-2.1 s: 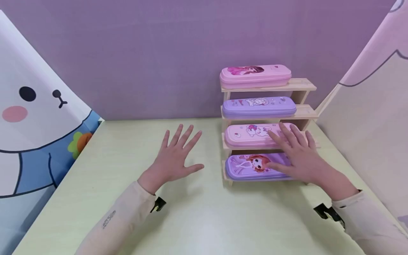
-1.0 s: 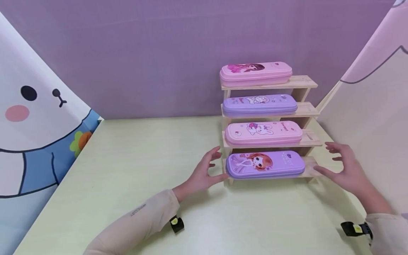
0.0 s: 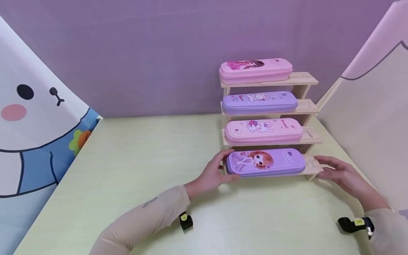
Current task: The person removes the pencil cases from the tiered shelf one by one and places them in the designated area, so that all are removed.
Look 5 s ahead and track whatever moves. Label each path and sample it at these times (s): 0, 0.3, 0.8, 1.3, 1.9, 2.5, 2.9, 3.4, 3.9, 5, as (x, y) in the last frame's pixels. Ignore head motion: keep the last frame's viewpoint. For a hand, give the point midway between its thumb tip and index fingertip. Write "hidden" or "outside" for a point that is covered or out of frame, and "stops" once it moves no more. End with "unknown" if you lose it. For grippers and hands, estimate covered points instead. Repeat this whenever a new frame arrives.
purple pencil case with girl picture: (266, 161) (264, 162) (257, 162) (244, 166) (230, 167) (215, 164) (203, 165) (186, 162) (177, 151) (172, 130)
left hand: (236, 163) (235, 163) (226, 164) (213, 167) (200, 170) (186, 173) (172, 174) (154, 173) (148, 167) (161, 151)

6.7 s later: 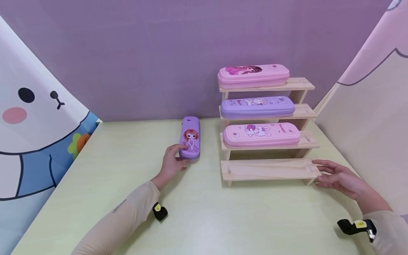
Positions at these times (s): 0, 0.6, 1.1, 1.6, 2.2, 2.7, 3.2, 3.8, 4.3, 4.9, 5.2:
pink pencil case with bunny picture: (262, 135) (262, 135) (262, 135) (262, 135) (262, 135) (262, 135) (262, 135) (262, 136) (260, 138) (250, 141) (240, 141)
left hand: (187, 155) (187, 156) (187, 157) (187, 151) (198, 137) (214, 134) (229, 135) (232, 136) (233, 141) (222, 145) (212, 146)

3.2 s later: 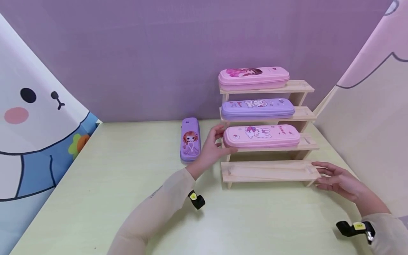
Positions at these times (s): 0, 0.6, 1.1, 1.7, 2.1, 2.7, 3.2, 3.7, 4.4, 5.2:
pink pencil case with bunny picture: (262, 137) (262, 137) (260, 139) (250, 142) (240, 142) (221, 142) (208, 144) (197, 144) (180, 145) (166, 137)
left hand: (229, 136) (233, 138) (234, 142) (222, 146) (212, 147) (192, 152) (180, 154) (170, 156) (153, 155) (143, 150)

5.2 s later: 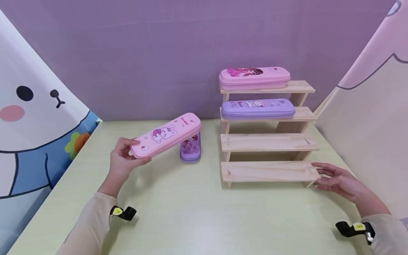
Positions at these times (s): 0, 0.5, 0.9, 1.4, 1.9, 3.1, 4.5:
left hand: (143, 148) (144, 147) (146, 146) (150, 146) (153, 145) (158, 146) (167, 154)

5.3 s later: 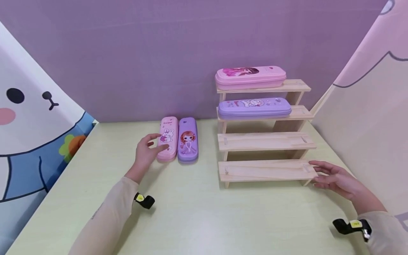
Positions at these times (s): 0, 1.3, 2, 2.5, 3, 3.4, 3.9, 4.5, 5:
purple pencil case with bunny picture: (255, 108) (255, 108) (255, 108) (255, 108) (255, 109) (250, 111) (244, 115) (230, 117) (213, 119)
left hand: (162, 141) (206, 111) (225, 104) (227, 105) (228, 108) (227, 114) (219, 120) (205, 123) (187, 127)

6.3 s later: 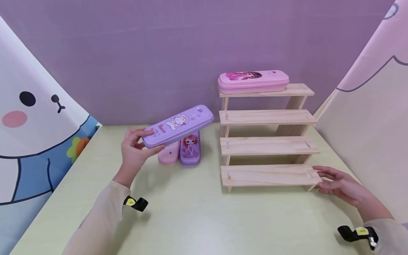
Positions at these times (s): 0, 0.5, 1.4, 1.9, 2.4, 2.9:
purple pencil case with bunny picture: (178, 125) (164, 127) (151, 129) (144, 129) (140, 130) (140, 133)
left hand: (156, 138) (145, 139) (136, 141) (131, 141) stops

